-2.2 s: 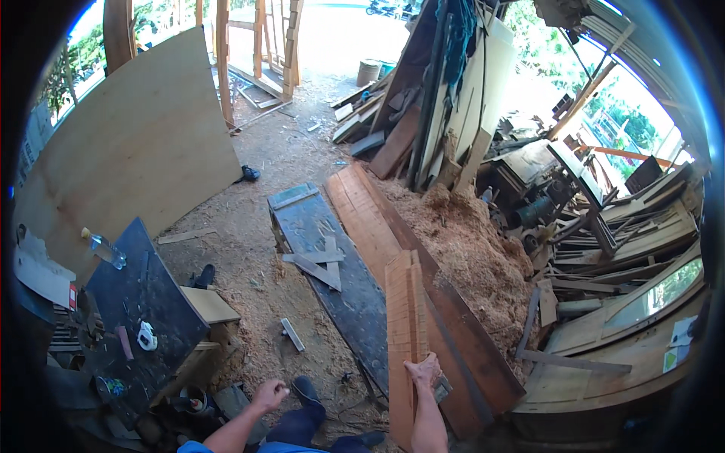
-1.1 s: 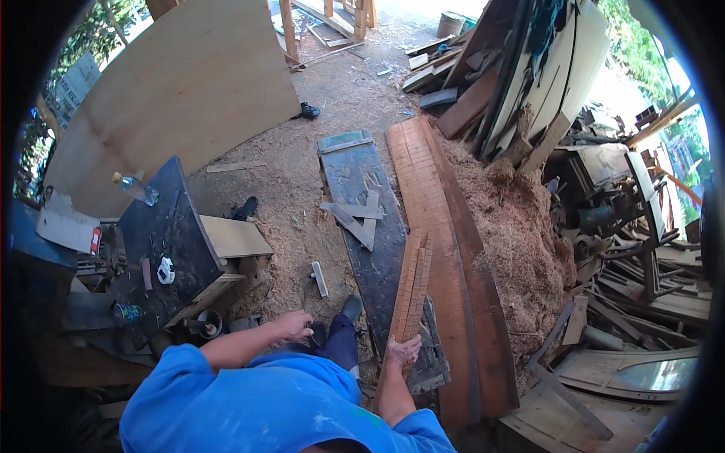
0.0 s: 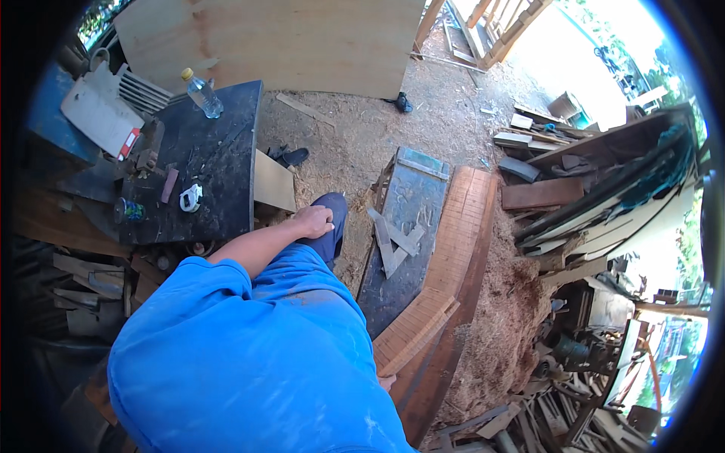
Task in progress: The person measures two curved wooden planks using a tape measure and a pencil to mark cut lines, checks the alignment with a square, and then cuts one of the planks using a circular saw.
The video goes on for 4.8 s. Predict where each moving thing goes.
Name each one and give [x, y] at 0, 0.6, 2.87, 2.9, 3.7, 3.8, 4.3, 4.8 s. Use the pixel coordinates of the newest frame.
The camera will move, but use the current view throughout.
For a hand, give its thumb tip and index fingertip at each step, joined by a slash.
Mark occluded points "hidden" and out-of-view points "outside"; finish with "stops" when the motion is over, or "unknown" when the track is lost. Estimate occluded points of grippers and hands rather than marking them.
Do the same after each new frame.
bundle of short reddish wooden boards: [406, 337] [425, 235] [369, 146] stops
left hand: [332, 230]/[327, 223] [347, 194]/[338, 185] [397, 252]/[401, 247] [395, 256]/[398, 251] [368, 249]/[369, 240] [373, 271]/[374, 262] [338, 340]/[342, 331] [378, 377]/[381, 370]
right hand: [371, 373]/[394, 377] [434, 248]/[455, 231] [316, 322]/[309, 320] [317, 329]/[312, 328] [310, 369]/[317, 371] [312, 381]/[320, 381] [272, 410]/[277, 411] [276, 443]/[282, 445]

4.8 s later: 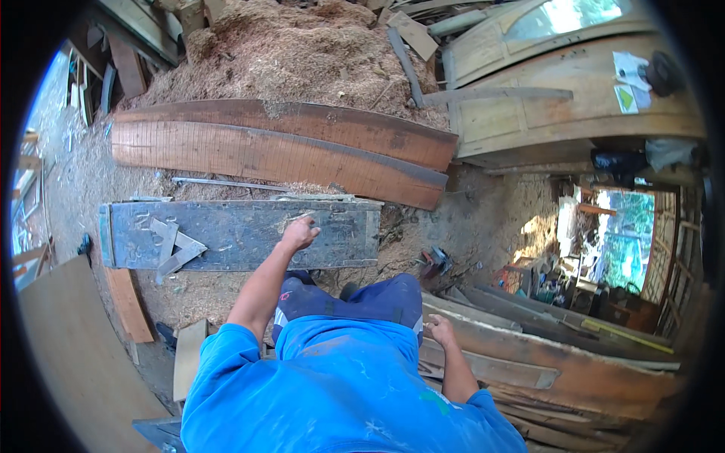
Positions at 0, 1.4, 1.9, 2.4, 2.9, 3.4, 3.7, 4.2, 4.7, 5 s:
triangular wooden carpenter's square: [176, 246] [176, 246] [176, 246] [171, 234] [190, 339] [200, 406] [198, 415] [201, 426] stops
long reddish-brown wooden plank: [292, 116] [300, 124] [306, 103] [252, 94] [235, 114] [270, 93] [278, 91] [275, 59] [271, 150] [299, 173]
left hand: [322, 231]/[315, 224] [346, 199]/[340, 197] [349, 193]/[335, 187] [189, 236]/[187, 263] [210, 344]/[206, 348] [215, 427]/[216, 430] [197, 432]/[196, 435] [132, 108]/[151, 125] [224, 140]/[218, 143] [271, 177]/[256, 172]
right hand: [429, 325]/[432, 315] [413, 136]/[415, 124] [444, 104]/[448, 91] [462, 97]/[464, 82] [413, 101]/[411, 85] [449, 103]/[448, 85] [460, 89]/[466, 71] [496, 35]/[511, 5] [471, 203]/[475, 190] [470, 260]/[471, 246]

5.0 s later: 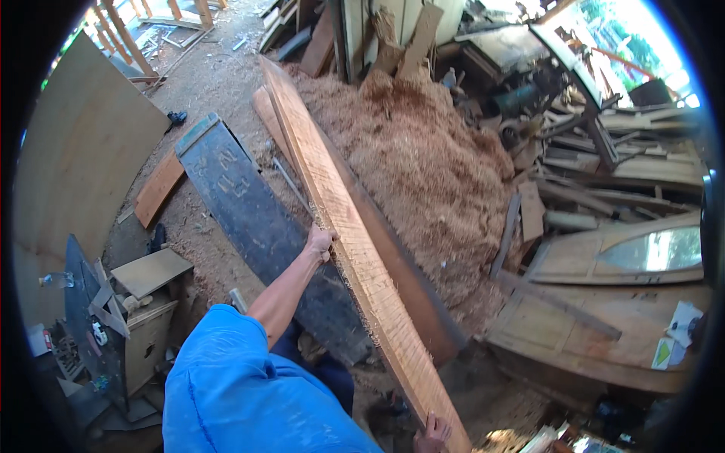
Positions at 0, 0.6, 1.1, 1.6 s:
long reddish-brown wooden plank: [357, 249] [297, 284] [309, 307] [322, 310]
left hand: [335, 232]/[328, 218] [260, 271]/[256, 258] [221, 252]/[224, 250] [307, 267]/[319, 247]
right hand: [421, 423]/[432, 413] [392, 420]/[392, 404] [359, 386]/[361, 371] [387, 365]/[404, 347]

